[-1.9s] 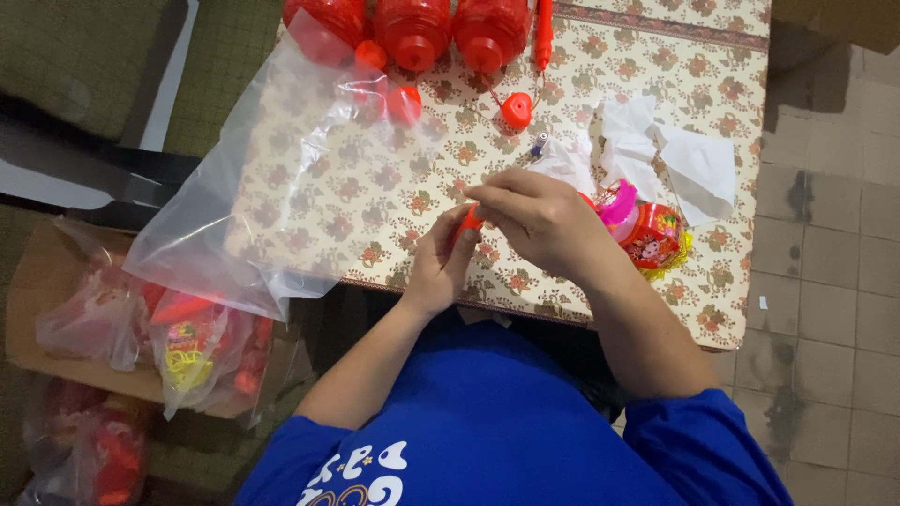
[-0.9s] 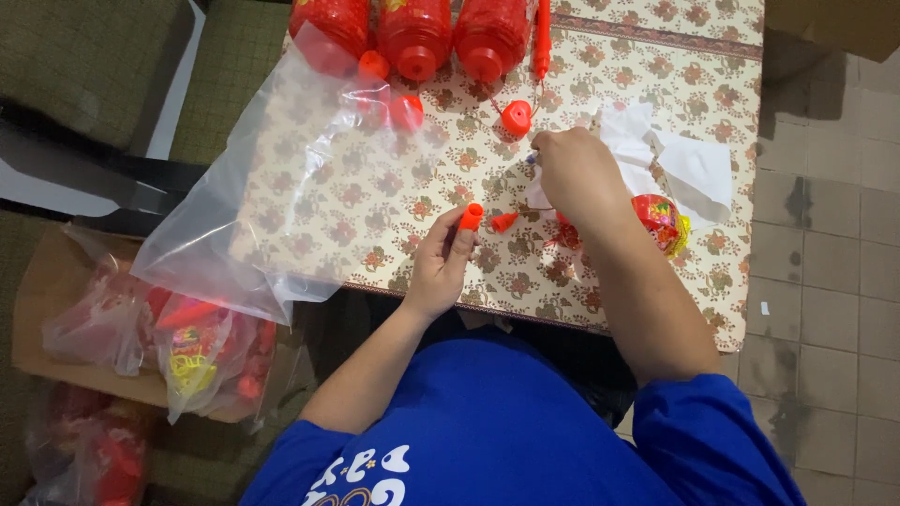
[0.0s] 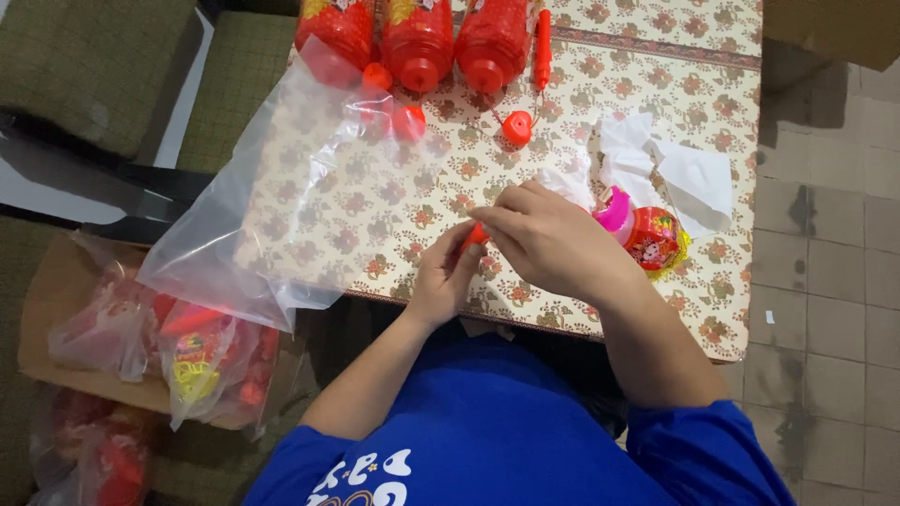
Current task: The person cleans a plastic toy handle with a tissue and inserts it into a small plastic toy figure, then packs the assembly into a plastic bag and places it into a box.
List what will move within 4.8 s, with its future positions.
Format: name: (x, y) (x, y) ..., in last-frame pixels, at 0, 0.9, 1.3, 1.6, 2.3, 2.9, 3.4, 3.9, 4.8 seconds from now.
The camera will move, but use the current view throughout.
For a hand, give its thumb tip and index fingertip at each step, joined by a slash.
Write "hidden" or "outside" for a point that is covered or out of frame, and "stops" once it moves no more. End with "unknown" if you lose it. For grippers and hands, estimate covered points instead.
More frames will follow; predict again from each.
red plastic handle tube: (474, 238) (442, 223) (436, 227) stops
red conical handle cap: hidden (502, 233) (495, 202) (490, 218) stops
left hand: (480, 246)/(488, 223) (438, 228)/(437, 215) (439, 231)/(441, 211) (429, 218)/(440, 207) (444, 221)/(444, 207) (449, 223)/(447, 213) stops
right hand: (486, 229)/(480, 222) (512, 250)/(507, 229) (490, 216)/(484, 190) (487, 228)/(475, 206) (478, 226)/(473, 206) (480, 237)/(487, 214) (479, 237)/(487, 210) (475, 232)/(490, 219) (479, 229)/(490, 219)

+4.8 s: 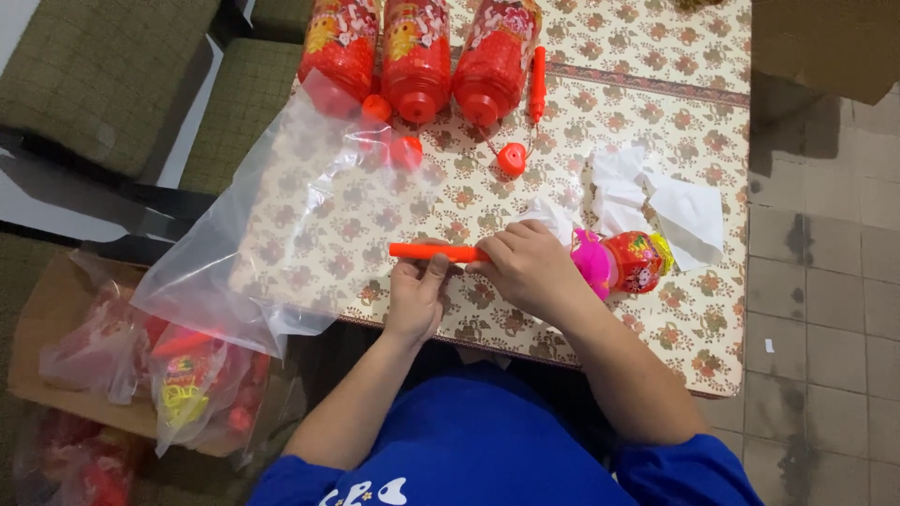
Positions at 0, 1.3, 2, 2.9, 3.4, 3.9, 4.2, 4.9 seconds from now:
red plastic handle tube: (429, 252) (430, 252) (430, 255) (429, 252) (433, 255) (438, 260) (442, 261) (471, 271)
red conical handle cap: (480, 254) (482, 258) (476, 258) (478, 256) (481, 255) (482, 261) (486, 249) (493, 239)
left hand: (445, 254)/(443, 248) (440, 254)/(442, 249) (442, 256)/(444, 249) (445, 253)/(445, 248) (447, 255)/(446, 245) (448, 254)/(451, 250) (457, 256)/(453, 247) (488, 279)/(485, 257)
right hand: (472, 261)/(482, 251) (472, 272)/(483, 249) (471, 271)/(484, 260) (465, 271)/(476, 246) (473, 265)/(481, 254) (475, 270)/(492, 266) (482, 256)/(483, 249) (485, 248)/(482, 219)

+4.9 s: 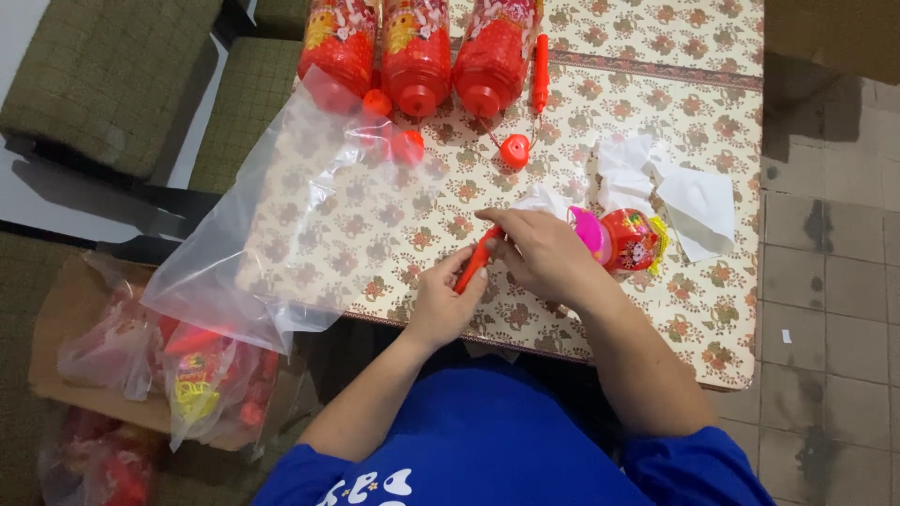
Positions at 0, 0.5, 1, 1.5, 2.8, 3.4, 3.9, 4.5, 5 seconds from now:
red plastic handle tube: (472, 266) (471, 267) (472, 267) (471, 268) (470, 267) (470, 268) (469, 267) (467, 250) (470, 246)
left hand: (490, 274)/(487, 251) (487, 270)/(490, 250) (485, 272)/(488, 253) (484, 269)/(491, 256) (482, 268)/(489, 259) (484, 270)/(491, 261) (483, 269)/(489, 260) (472, 256)/(478, 249) (471, 253)/(478, 249)
right hand: (486, 243)/(482, 214) (488, 242)/(484, 226) (488, 241)/(487, 228) (490, 242)/(486, 228) (489, 242)/(486, 230) (487, 242)/(486, 229) (489, 242)/(484, 223) (652, 178)/(649, 152) (617, 240)/(604, 194)

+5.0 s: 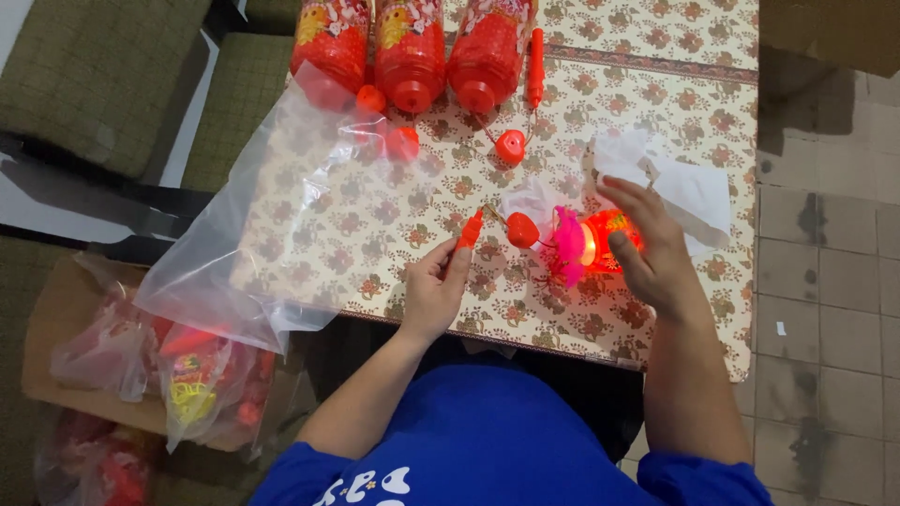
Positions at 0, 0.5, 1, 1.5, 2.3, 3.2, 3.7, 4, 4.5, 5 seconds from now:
red plastic handle tube: (465, 242) (465, 247) (442, 245) (420, 247) (423, 245) (422, 246) (421, 245) (413, 244) (403, 249) (401, 248)
red conical handle cap: (475, 221) (480, 226) (461, 223) (462, 233) (459, 261) (458, 262) (458, 261) (455, 247) (448, 251) (446, 247)
small red toy lantern with pink top: (599, 243) (596, 247) (594, 247) (583, 259) (573, 260) (572, 260) (573, 258) (573, 252) (568, 261) (568, 261)
left hand: (466, 249)/(473, 244) (464, 265)/(466, 244) (443, 267)/(437, 229) (422, 253)/(402, 235) (404, 233)/(414, 227) (403, 233)/(414, 229) (400, 233)/(413, 229) (379, 236)/(402, 234) (372, 250)/(392, 241) (373, 251)/(389, 239)
right hand: (613, 234)/(599, 188) (588, 234)/(586, 206) (583, 240)/(585, 211) (576, 249)/(571, 221) (570, 251)/(562, 221) (570, 250)/(561, 219) (571, 247)/(564, 218) (577, 230)/(576, 203) (539, 275)/(526, 272) (503, 327)/(521, 335)

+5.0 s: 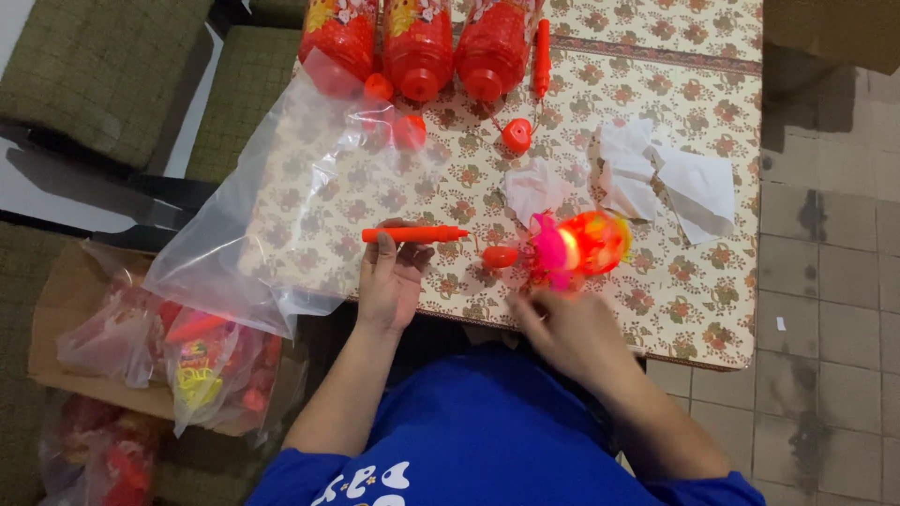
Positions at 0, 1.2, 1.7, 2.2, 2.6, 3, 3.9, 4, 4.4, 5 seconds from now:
red plastic handle tube: (409, 233) (459, 246) (448, 260) (445, 263) (458, 266) (490, 272) (533, 267) (544, 270) (546, 264) (531, 238)
red conical handle cap: (454, 233) (473, 228) (470, 228) (466, 227) (472, 225) (499, 234) (527, 240) (529, 242) (525, 245) (504, 223)
small red toy lantern with pink top: (581, 246) (554, 158) (556, 160) (556, 160) (556, 160) (556, 160) (564, 156) (563, 153) (557, 155) (477, 106)
left hand: (382, 236)/(398, 225) (457, 272)/(460, 256) (455, 269)/(452, 246) (471, 168)/(479, 137) (461, 166)/(471, 150) (466, 180)/(469, 161) (562, 188)/(574, 136) (556, 178)/(568, 133) (525, 177)/(561, 138) (461, 137)/(458, 95)
right hand: (513, 309)/(529, 319) (561, 178)/(584, 134) (531, 237)/(526, 207) (457, 287)/(443, 251) (445, 306)/(447, 269) (472, 316)/(477, 278) (520, 296)/(528, 289) (539, 291)/(544, 289) (552, 283)/(551, 274) (537, 252)/(534, 239)

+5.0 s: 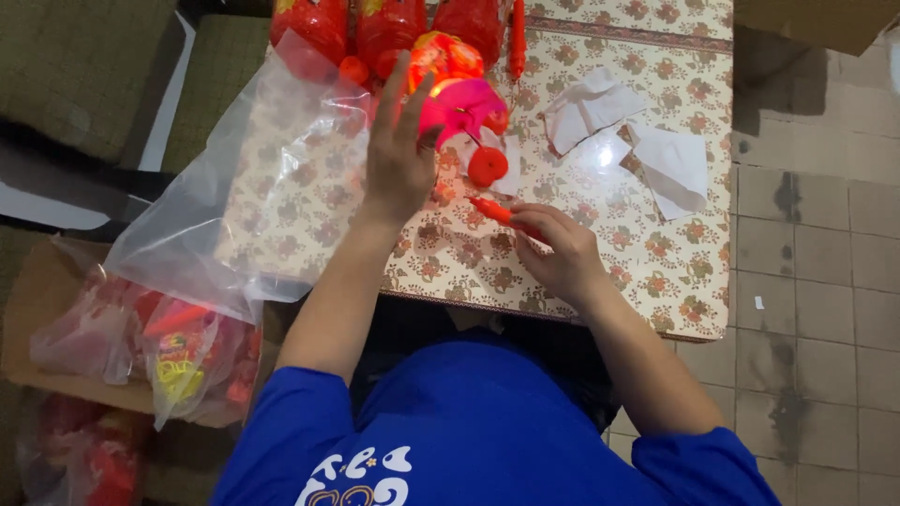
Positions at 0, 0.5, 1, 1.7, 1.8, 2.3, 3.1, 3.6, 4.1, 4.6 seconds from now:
red plastic handle tube: (509, 219) (502, 235) (509, 225) (496, 235) (496, 232) (498, 232) (501, 240) (497, 239) (494, 236) (489, 227)
red conical handle cap: (482, 205) (478, 219) (490, 204) (473, 209) (473, 207) (474, 210) (475, 217) (475, 218) (471, 214) (465, 211)
small red toy lantern with pink top: (451, 87) (393, 130) (376, 150) stops
left hand: (437, 120)/(431, 75) (403, 158)/(386, 122) (411, 202)/(410, 192) (479, 214)/(482, 197) (476, 214)/(481, 197) (477, 214)/(486, 204) (480, 226)/(489, 220) (482, 223)/(491, 217) (474, 220)/(483, 209) (470, 218)/(479, 204)
right hand: (515, 233)/(511, 220) (516, 236)/(497, 221) (512, 230)/(500, 227) (506, 228)/(492, 255) (505, 228)/(496, 259) (503, 224)/(512, 262) (506, 225)/(508, 265) (495, 219)/(495, 261) (498, 228)/(491, 261) (494, 228)/(486, 231)

